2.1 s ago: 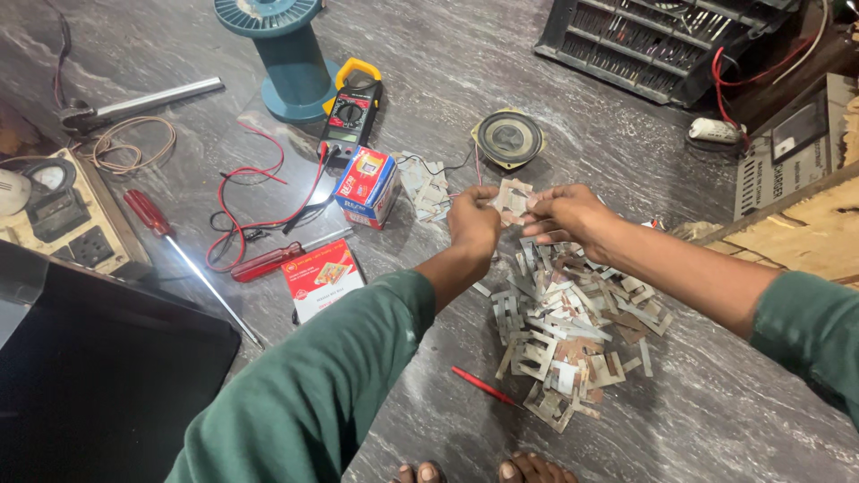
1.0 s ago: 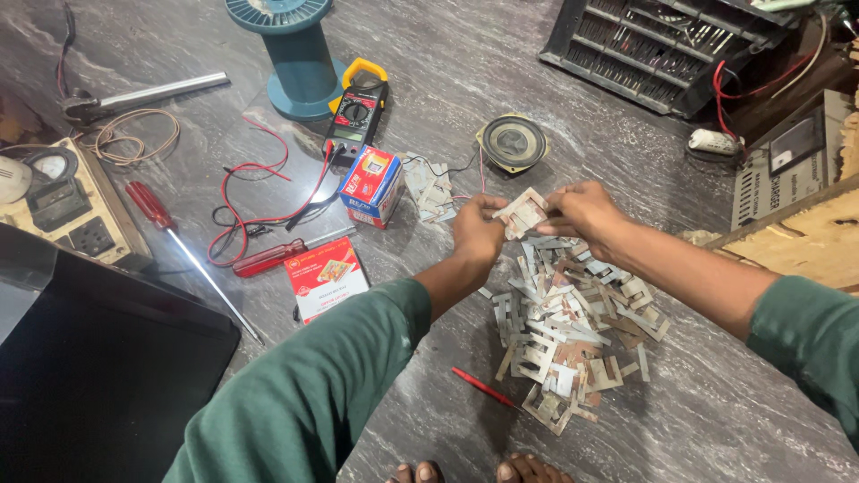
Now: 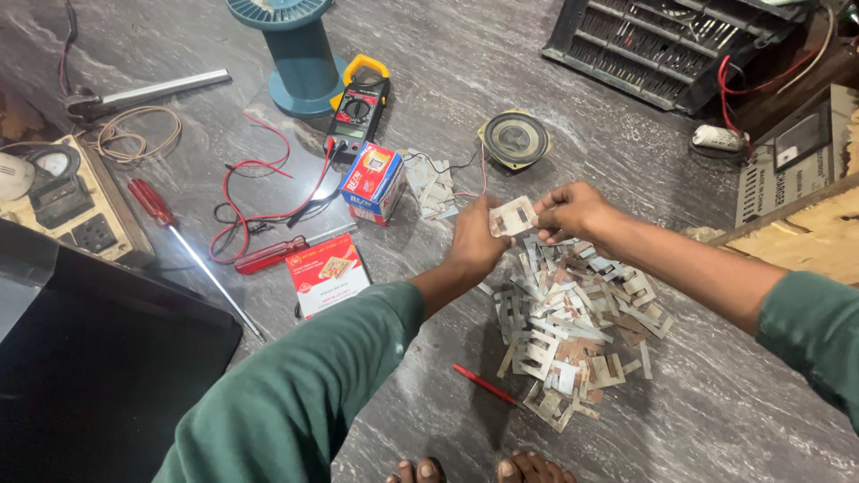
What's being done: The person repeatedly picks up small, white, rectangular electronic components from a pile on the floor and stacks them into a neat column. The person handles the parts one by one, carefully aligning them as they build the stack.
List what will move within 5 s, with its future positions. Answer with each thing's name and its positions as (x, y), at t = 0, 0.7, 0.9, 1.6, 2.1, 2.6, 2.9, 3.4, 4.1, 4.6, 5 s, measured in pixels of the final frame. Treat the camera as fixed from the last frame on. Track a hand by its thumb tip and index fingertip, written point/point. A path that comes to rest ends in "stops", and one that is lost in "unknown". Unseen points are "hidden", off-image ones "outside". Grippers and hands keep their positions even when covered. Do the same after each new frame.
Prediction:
stack of E-shaped metal laminations: (513, 217) (516, 237) (522, 241) (547, 247) (534, 236) (514, 239) (503, 244) (488, 253) (452, 236) (436, 228) (437, 227)
rusty E-shaped lamination: hidden hidden hidden hidden (567, 260) (535, 202) (508, 231) (494, 248) hidden hidden hidden
left hand: (511, 240)/(499, 206) (519, 259)/(511, 226) (517, 258)/(518, 222) (530, 262)/(533, 238) (521, 255)/(515, 233) (503, 264)/(496, 237) (496, 260)/(482, 242) (485, 271)/(476, 249) (450, 252)/(436, 233) (428, 244)/(420, 225) (429, 241)/(421, 223)
right hand: (539, 220)/(537, 215) (542, 254)/(532, 220) (546, 261)/(538, 223) (560, 262)/(544, 227) (576, 263)/(580, 258) (558, 197)/(554, 195) (525, 229)/(523, 228) (505, 243)/(507, 244) (466, 213)/(462, 197) (439, 184)/(413, 174) (451, 197)/(434, 175)

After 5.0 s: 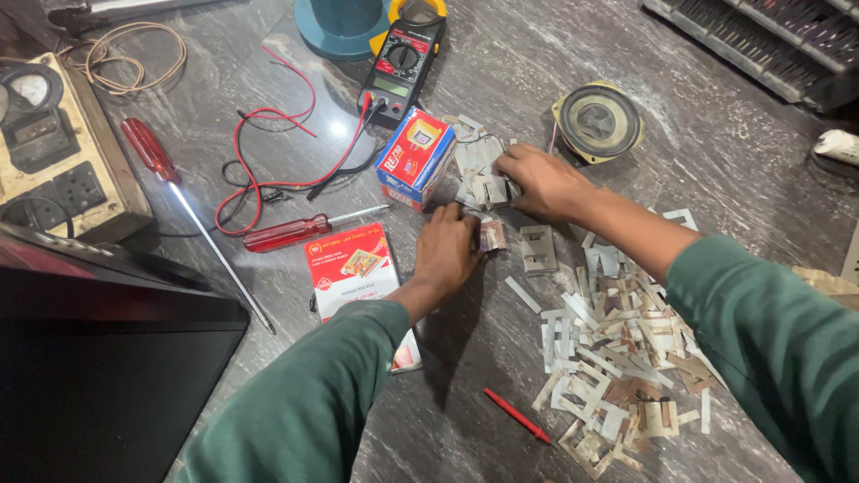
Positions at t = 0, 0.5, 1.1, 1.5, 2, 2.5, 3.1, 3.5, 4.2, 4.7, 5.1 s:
stack of E-shaped metal laminations: (491, 235) (504, 245) (521, 275) (515, 280) (502, 277) (503, 279) (502, 284) (503, 276) (500, 244) (504, 248) (513, 250)
pale E-shaped lamination: (485, 188) (535, 227) (537, 277) hidden hidden hidden hidden hidden hidden hidden hidden
left hand: (479, 251)/(473, 227) (497, 267)/(489, 241) (508, 291)/(504, 261) (512, 299)/(508, 263) (506, 298)/(495, 261) (512, 301)/(494, 255) (510, 303)/(499, 263) (510, 302)/(494, 269) (503, 265)/(488, 228) (506, 271)/(495, 231) (512, 270)/(503, 232)
right hand: (517, 201)/(499, 169) (559, 248)/(539, 209) (558, 290)/(542, 256) (542, 302)/(536, 267) (519, 299)/(503, 260) (516, 320)/(502, 267) (518, 308)/(507, 276) (515, 302)/(502, 250) (507, 214)/(466, 182) (505, 227)/(504, 176) (522, 212)/(526, 200)

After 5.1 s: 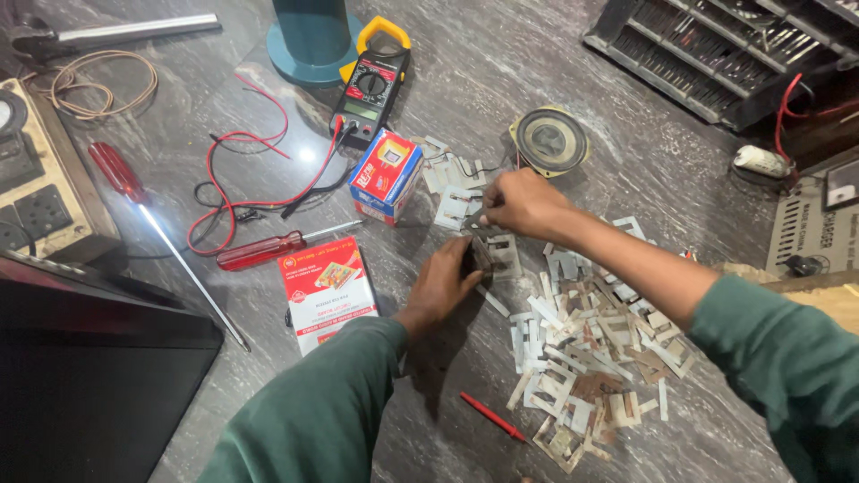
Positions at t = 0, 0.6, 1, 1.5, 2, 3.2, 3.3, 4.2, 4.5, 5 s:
stack of E-shaped metal laminations: (481, 255) (477, 257) (473, 264) (470, 268) (471, 267) (453, 259) (452, 258) (456, 258) (457, 261) (466, 261)
silver E-shaped lamination: (456, 209) (456, 209) (456, 209) (456, 209) (456, 209) (445, 207) (447, 209) (460, 216) (478, 208) (479, 224)
left hand: (480, 273)/(470, 238) (481, 278)/(469, 244) (478, 281)/(464, 247) (479, 289)/(465, 250) (483, 279)/(465, 248) (454, 274)/(446, 237) (454, 274)/(445, 235) (459, 276)/(448, 244) (459, 279)/(449, 257) (467, 281)/(459, 253)
right hand: (486, 219)/(490, 209) (497, 238)/(504, 237) (484, 248)/(498, 235) (479, 252)/(490, 241) (478, 253)/(489, 237) (459, 225)/(453, 215) (454, 212)/(440, 182) (461, 238)/(468, 187) (480, 236)/(482, 178) (494, 252)/(474, 206)

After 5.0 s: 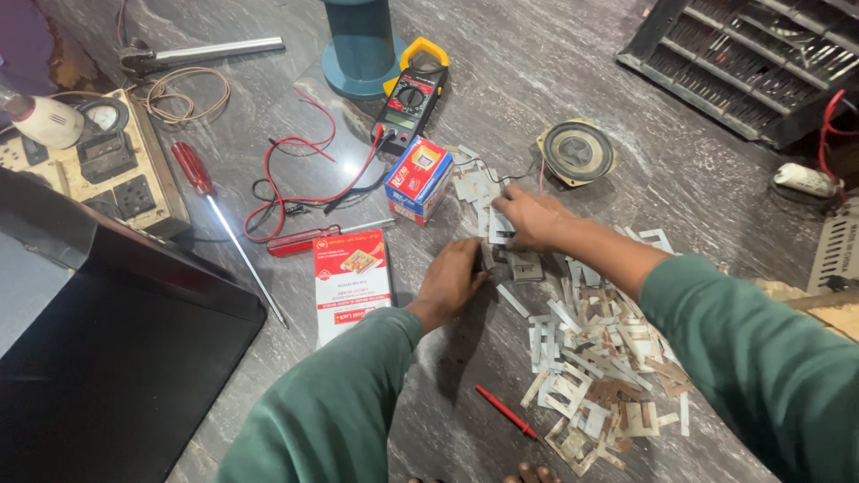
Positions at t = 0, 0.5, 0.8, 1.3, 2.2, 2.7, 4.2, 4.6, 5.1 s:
stack of E-shaped metal laminations: (485, 256) (482, 254) (480, 255) (478, 257) (454, 242) (462, 257) (485, 259) (520, 249) (529, 261)
silver E-shaped lamination: (499, 224) (483, 218) (479, 220) (485, 225) (460, 239) hidden hidden hidden hidden
left hand: (485, 275)/(479, 248) (482, 273)/(474, 244) (480, 274)/(473, 244) (478, 276)/(470, 247) (458, 260)/(450, 230) (466, 275)/(455, 254) (484, 284)/(468, 234) (509, 272)/(499, 247) (521, 281)/(512, 250)
right hand: (512, 249)/(495, 206) (491, 242)/(477, 199) (483, 244)/(484, 204) (495, 257)/(498, 205) (460, 235)/(459, 251) (458, 252)/(457, 267) (481, 246)/(475, 239) (517, 243)/(512, 231) (522, 250)/(525, 249)

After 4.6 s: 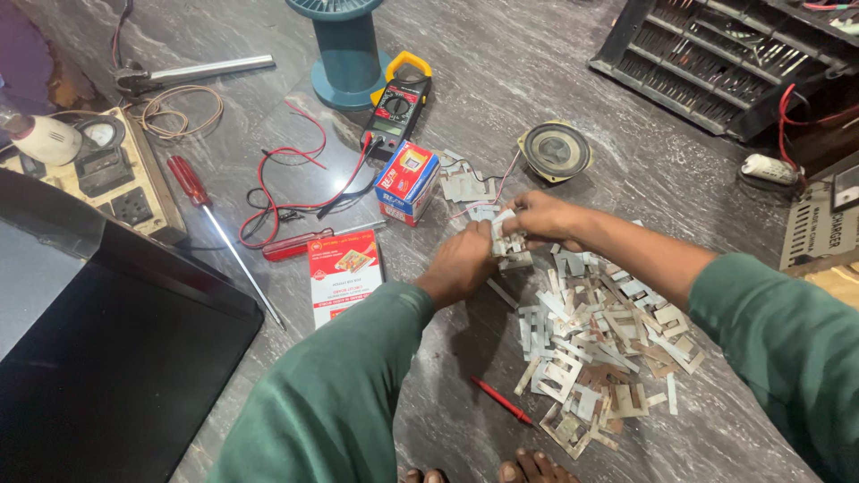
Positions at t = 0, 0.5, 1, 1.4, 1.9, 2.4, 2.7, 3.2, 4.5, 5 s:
stack of E-shaped metal laminations: (505, 237) (513, 250) (490, 250) (501, 260) (509, 255) (507, 253) (504, 253) (514, 255) (502, 249) (496, 246)
left hand: (495, 259)/(485, 236) (507, 268)/(498, 240) (492, 251)/(480, 241) (502, 275)/(493, 244) (515, 283)/(491, 239) (511, 274)/(492, 229) (505, 273)/(489, 234) (506, 277)/(496, 244) (489, 232)/(495, 250) (481, 268)/(490, 235)
right hand: (502, 231)/(497, 222) (507, 239)/(510, 239) (532, 225)/(543, 211) (512, 258)/(502, 236) (521, 273)/(503, 212) (517, 271)/(501, 221) (516, 273)/(504, 226) (520, 278)/(528, 236) (497, 258)/(521, 254) (504, 251)/(507, 242)

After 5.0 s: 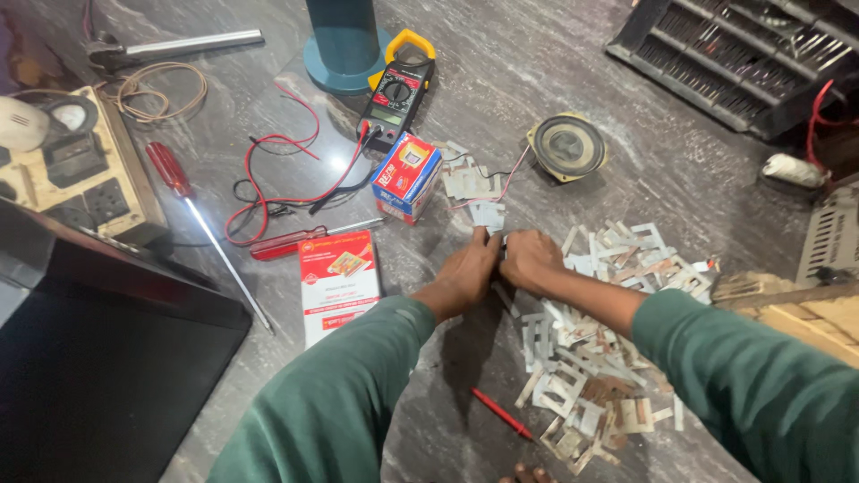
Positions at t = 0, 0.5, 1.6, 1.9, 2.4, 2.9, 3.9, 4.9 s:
stack of E-shaped metal laminations: (501, 250) (490, 252) (475, 259) stops
bunch of loose metal laminations: (470, 180) (470, 180) (470, 180) (470, 180) (470, 180) (473, 182) (464, 174) (472, 201)
red and blue cardboard box: (407, 177) (407, 177) (407, 177) (407, 177) (407, 177) (407, 175) (374, 156) (373, 157)
left hand: (485, 278)/(496, 242) (470, 266)/(485, 232) (461, 280)/(460, 248) (473, 288)/(462, 241) (465, 218)/(457, 198) (465, 208)/(463, 184) (461, 190)/(435, 147) (466, 206)/(462, 188)
right hand: (510, 260)/(513, 248) (492, 274)/(500, 250) (470, 267)/(488, 245) (474, 224)/(498, 210) (483, 234)/(501, 199) (487, 234)/(485, 163) (471, 177)/(485, 153) (469, 207)/(474, 184)

